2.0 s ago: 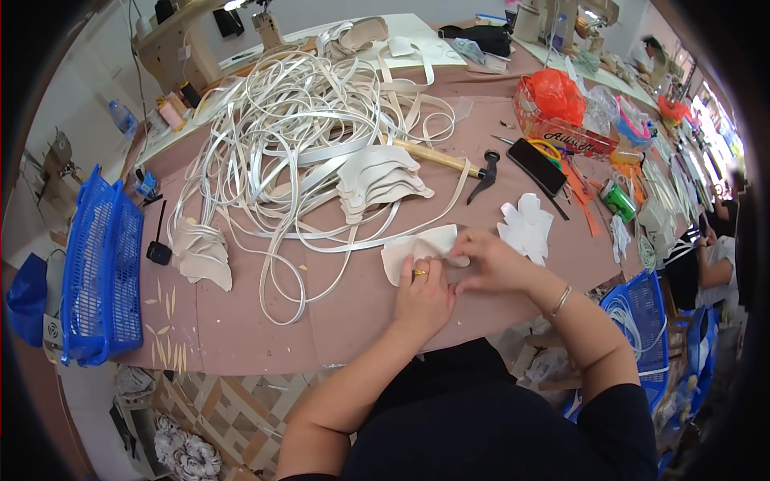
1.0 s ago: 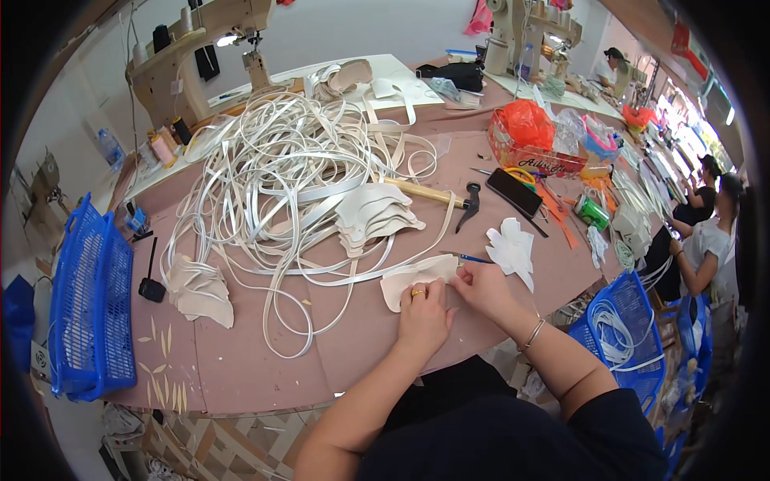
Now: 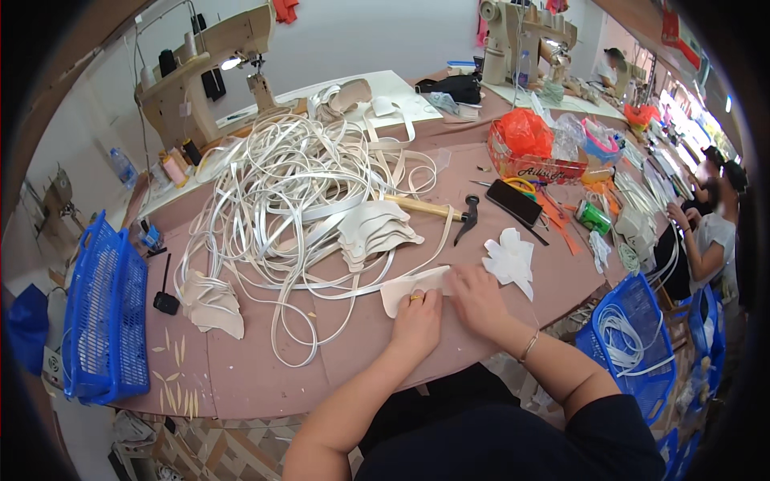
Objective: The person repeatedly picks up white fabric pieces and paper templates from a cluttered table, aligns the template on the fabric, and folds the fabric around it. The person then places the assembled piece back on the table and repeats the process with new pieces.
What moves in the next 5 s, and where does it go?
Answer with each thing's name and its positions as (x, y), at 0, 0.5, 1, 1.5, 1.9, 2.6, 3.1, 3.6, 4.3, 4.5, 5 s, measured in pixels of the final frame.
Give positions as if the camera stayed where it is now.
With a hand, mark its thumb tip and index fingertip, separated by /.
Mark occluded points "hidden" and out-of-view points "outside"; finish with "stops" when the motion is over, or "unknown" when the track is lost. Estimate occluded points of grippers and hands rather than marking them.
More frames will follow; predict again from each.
beige fabric piece with white backing: (416, 285) (416, 283) (428, 279) (428, 301) (424, 305) (451, 299) (424, 296) (419, 293) (421, 296) (417, 293) (412, 296)
left hand: (438, 316)/(436, 292) (412, 308)/(412, 294) (435, 303)/(434, 300) (424, 315)/(421, 314) (422, 326)/(417, 326) (468, 338)/(460, 333) (429, 313)/(427, 317) (418, 318)/(412, 311) (435, 333)/(426, 327) (431, 332)/(422, 325) (416, 318)/(412, 305)
right hand: (453, 299)/(453, 285) (446, 303)/(445, 279) (450, 283)/(442, 277) (450, 289)/(447, 288) (447, 298)/(444, 297) (474, 306)/(442, 306) (436, 310)/(423, 294) (428, 313)/(417, 285) (426, 279)/(417, 287) (426, 280)/(416, 294) (419, 284)/(410, 293)

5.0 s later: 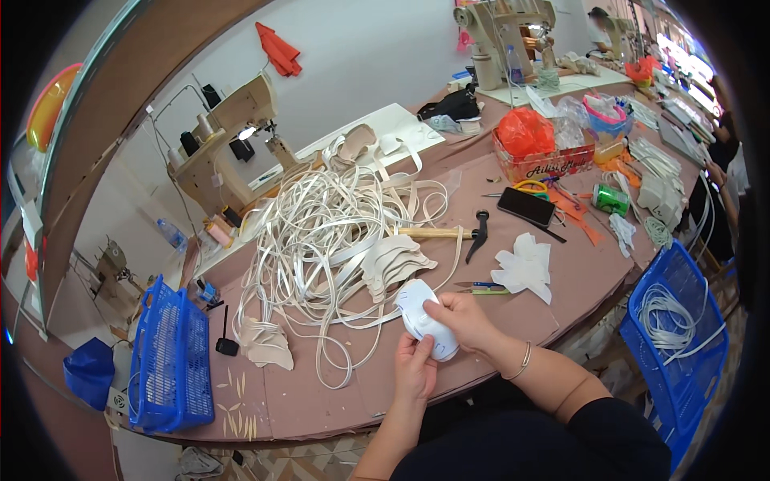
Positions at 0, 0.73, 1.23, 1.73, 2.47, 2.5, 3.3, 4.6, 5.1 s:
beige fabric piece with white backing: (422, 317) (406, 319) (470, 311) (427, 304) (431, 321) (433, 321) (428, 318) (431, 338) (379, 342)
left hand: (428, 337)/(425, 325) (407, 342)/(403, 325) (487, 379)/(490, 365) (432, 322)/(409, 317) (443, 343)/(437, 327) (446, 342)/(437, 326) (444, 336)/(434, 328) (427, 355)/(422, 336) (338, 345)/(328, 337)
right hand: (425, 306)/(421, 315) (429, 337)/(434, 341) (473, 247)/(470, 290) (444, 283)/(434, 292) (432, 295)/(435, 294) (431, 293)/(435, 293) (432, 295)/(431, 297) (430, 316)/(423, 306) (431, 356)/(426, 350)

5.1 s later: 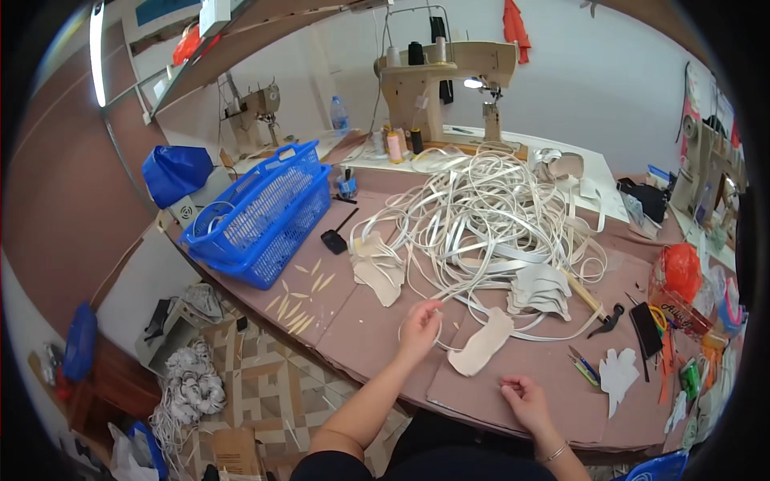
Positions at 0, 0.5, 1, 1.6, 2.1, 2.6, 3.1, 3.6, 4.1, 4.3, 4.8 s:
beige fabric piece with white backing: (482, 343) (449, 303) (370, 282) stops
beige and white fabric piece: (539, 277) (539, 277) (539, 277) (546, 278) (556, 265) (594, 278) (525, 383) (524, 379) (515, 379) stops
left hand: (450, 319)/(446, 306) (426, 301)/(432, 287) (467, 291)/(474, 275) (522, 318)/(531, 307) (523, 319)/(531, 310) (545, 305)/(555, 307) (529, 387)/(532, 373) (385, 314)/(382, 306) (299, 331)/(305, 337) stops
right hand: (508, 387)/(508, 379) (507, 394)/(507, 390) (552, 333)/(554, 328) (543, 283)/(543, 280) (572, 255)/(573, 253) (608, 261)/(604, 260) (552, 371)/(550, 360) (577, 399)/(577, 395) (534, 388)/(533, 385) (532, 392)/(531, 389) (533, 396)/(532, 393)

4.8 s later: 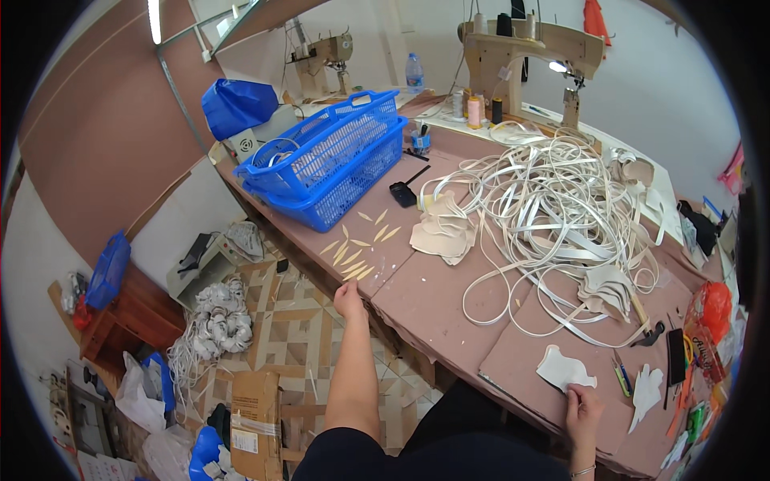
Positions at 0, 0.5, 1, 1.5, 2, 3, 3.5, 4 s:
beige and white fabric piece: (565, 370) (609, 379) (609, 379) (604, 388) stops
pale yellow leaf-shaped strip: (363, 274) (468, 318) (602, 366) (584, 385) stops
left hand: (354, 278)/(353, 282) (543, 348)/(544, 346) (564, 348)/(571, 338) (560, 378)/(565, 379) stops
right hand: (574, 393)/(573, 390) (569, 353)/(562, 345) (599, 380)/(598, 374) (575, 397)/(578, 388) stops

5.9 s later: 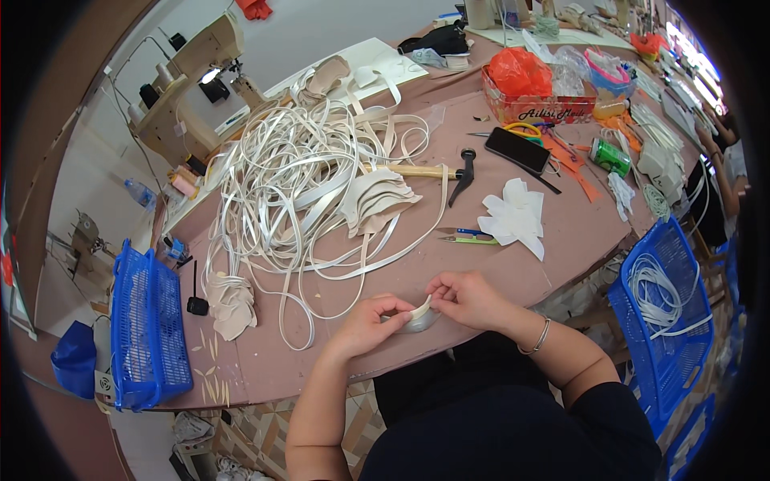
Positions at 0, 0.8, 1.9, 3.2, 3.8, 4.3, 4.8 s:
beige and white fabric piece: (419, 320) (406, 313) (344, 282) (350, 306) (369, 304) (401, 303) (401, 303)
pale yellow leaf-shaped strip: (421, 309) (413, 296) (394, 275) (398, 293) (406, 289) hidden hidden
left hand: (409, 317)/(413, 314) (408, 303)/(411, 292) (390, 283)/(381, 282) (389, 296)/(354, 268) (385, 293)/(367, 272) (383, 307)/(357, 288) (512, 235)/(498, 218)
right hand: (435, 304)/(433, 294) (437, 306)/(427, 294) (411, 282)/(407, 269) (414, 304)/(408, 294) (416, 300)/(409, 287) (492, 222)/(496, 203) (530, 218)/(525, 217)

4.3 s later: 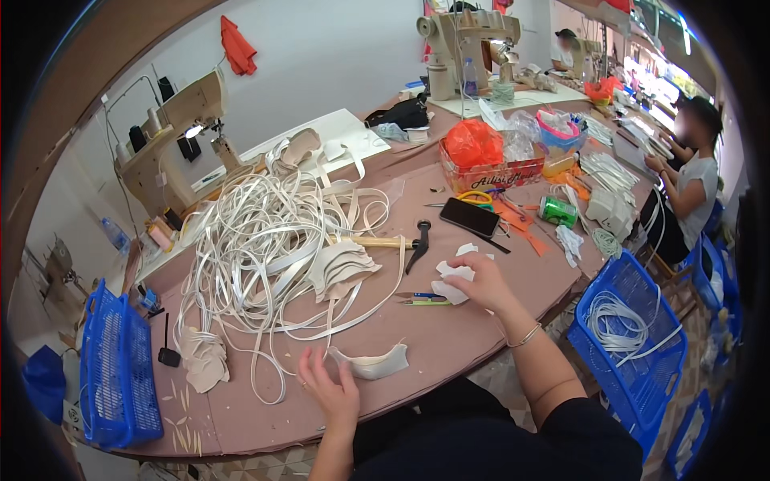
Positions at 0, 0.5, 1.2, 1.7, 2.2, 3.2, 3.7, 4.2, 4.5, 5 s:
beige and white fabric piece: (373, 363) (373, 363) (373, 363) (373, 363) (365, 344) (342, 331) (332, 334) (330, 334) (334, 324) (338, 321)
pale yellow leaf-shaped strip: hidden hidden hidden hidden hidden (366, 328) (363, 330) (362, 330) (360, 330) (351, 334)
white paper template: hidden hidden (521, 235) (418, 331) (440, 327) (391, 329) (387, 332) (385, 333) (384, 335) (373, 339)
stack of white paper templates: (457, 275) (465, 263) (455, 261) (447, 263) stops
left hand: (348, 363)/(324, 347) (464, 294)/(451, 280) (444, 265)/(435, 250) (404, 344)/(412, 335) (368, 358)/(364, 323) (353, 327)/(366, 305) (353, 334)/(366, 311) (359, 337)/(366, 314) (375, 339)/(366, 315) (369, 339)/(358, 323)
right hand: (444, 284)/(447, 267) (480, 277)/(475, 277) (537, 239)/(534, 235) (424, 321)/(421, 313) (449, 316)/(446, 314) (396, 320)/(393, 314) (392, 322)/(391, 317) (389, 324)/(388, 319) (388, 327)/(387, 321) (378, 336)/(379, 331)

